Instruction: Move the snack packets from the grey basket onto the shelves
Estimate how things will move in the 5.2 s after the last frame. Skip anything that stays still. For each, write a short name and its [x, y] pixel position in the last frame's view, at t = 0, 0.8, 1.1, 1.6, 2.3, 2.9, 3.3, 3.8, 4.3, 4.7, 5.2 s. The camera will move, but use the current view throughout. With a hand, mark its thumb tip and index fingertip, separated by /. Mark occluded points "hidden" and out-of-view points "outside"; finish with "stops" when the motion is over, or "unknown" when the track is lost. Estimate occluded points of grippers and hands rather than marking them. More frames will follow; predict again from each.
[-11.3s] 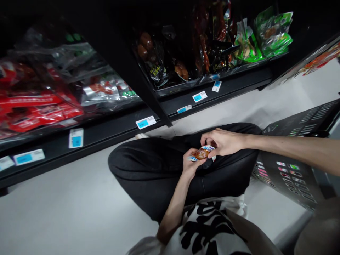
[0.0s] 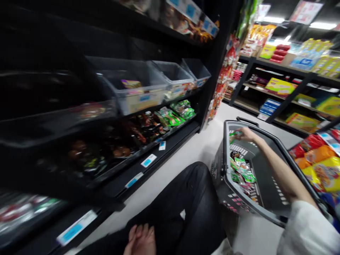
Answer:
green snack packet with white top: [234, 135] [146, 165] [150, 172] [152, 184] [157, 192] [157, 196] [157, 196] [157, 196] [157, 196] [156, 194] [157, 193]
right hand: [236, 138]/[236, 136] [142, 163]/[150, 159] [148, 161]/[153, 161] [152, 174]/[154, 172] [157, 186]/[154, 181] [155, 191]/[153, 187] [155, 191]/[153, 186] [154, 191]/[152, 187] [154, 192]/[151, 188] [152, 189]/[153, 186] [154, 191]/[152, 185]

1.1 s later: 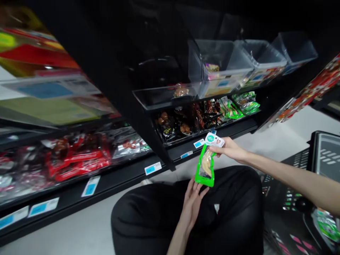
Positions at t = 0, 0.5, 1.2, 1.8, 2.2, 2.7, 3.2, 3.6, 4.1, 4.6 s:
green snack packet with white top: [207, 161] [202, 170] [205, 179] [205, 183] [205, 183] [204, 183] [204, 183] stops
left hand: [195, 188]/[195, 177] [199, 182]/[197, 181] [204, 188]/[200, 181] [204, 194]/[200, 185] [203, 194]/[199, 185] [204, 194]/[197, 189] [204, 195]/[197, 189] [202, 189]/[199, 183] [207, 194]/[206, 183] [209, 194]/[207, 181]
right hand: [209, 150]/[210, 151] [206, 162]/[207, 160] [208, 175]/[204, 168] [207, 180]/[204, 173] [206, 180]/[204, 173] [206, 180]/[203, 173] [205, 180]/[202, 174] [203, 176]/[204, 173] [205, 179]/[204, 172] [208, 183]/[204, 173]

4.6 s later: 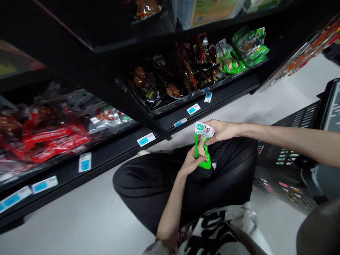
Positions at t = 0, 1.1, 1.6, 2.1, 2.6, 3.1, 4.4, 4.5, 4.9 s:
left hand: [207, 156]/[205, 146] [197, 158]/[210, 149] [204, 154]/[207, 153] [203, 152]/[205, 153] [203, 152]/[205, 153] [203, 154]/[204, 152] [205, 154]/[207, 154] stops
right hand: [205, 148]/[200, 138] [200, 147]/[202, 140] [202, 143]/[203, 138] [202, 142]/[201, 137] [204, 144]/[201, 133] [205, 144]/[198, 133] [206, 148]/[203, 139] [206, 148]/[203, 139] [210, 153]/[198, 141]

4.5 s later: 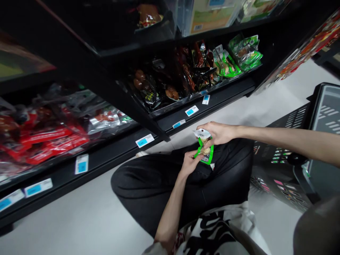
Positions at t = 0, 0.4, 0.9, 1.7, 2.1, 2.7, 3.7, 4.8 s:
green snack packet with white top: [204, 147] [204, 145] [204, 145] [205, 146] [198, 146] [197, 141] [196, 142] [196, 144]
left hand: [204, 154]/[206, 154] [202, 155]/[205, 155] [205, 156]/[203, 149] [199, 153]/[203, 151] [198, 150]/[205, 146] [200, 152]/[197, 144] [202, 153]/[196, 146] [204, 153]/[198, 148]
right hand: [205, 148]/[201, 139] [209, 152]/[196, 141] [207, 149]/[198, 143] [209, 156]/[198, 146] [198, 152]/[198, 151] [198, 144]/[198, 142] [197, 139]/[198, 137] [200, 140]/[199, 139]

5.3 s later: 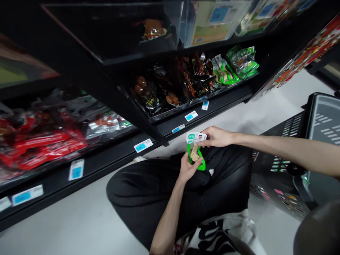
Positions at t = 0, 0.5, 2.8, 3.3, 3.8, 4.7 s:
green snack packet with white top: [195, 150] [197, 152] [224, 87] [236, 68] [226, 72] [226, 72]
right hand: [197, 146]/[201, 146] [199, 146]/[202, 148] [228, 88]/[229, 91] [248, 66]/[249, 66] [284, 69]/[279, 68] outside

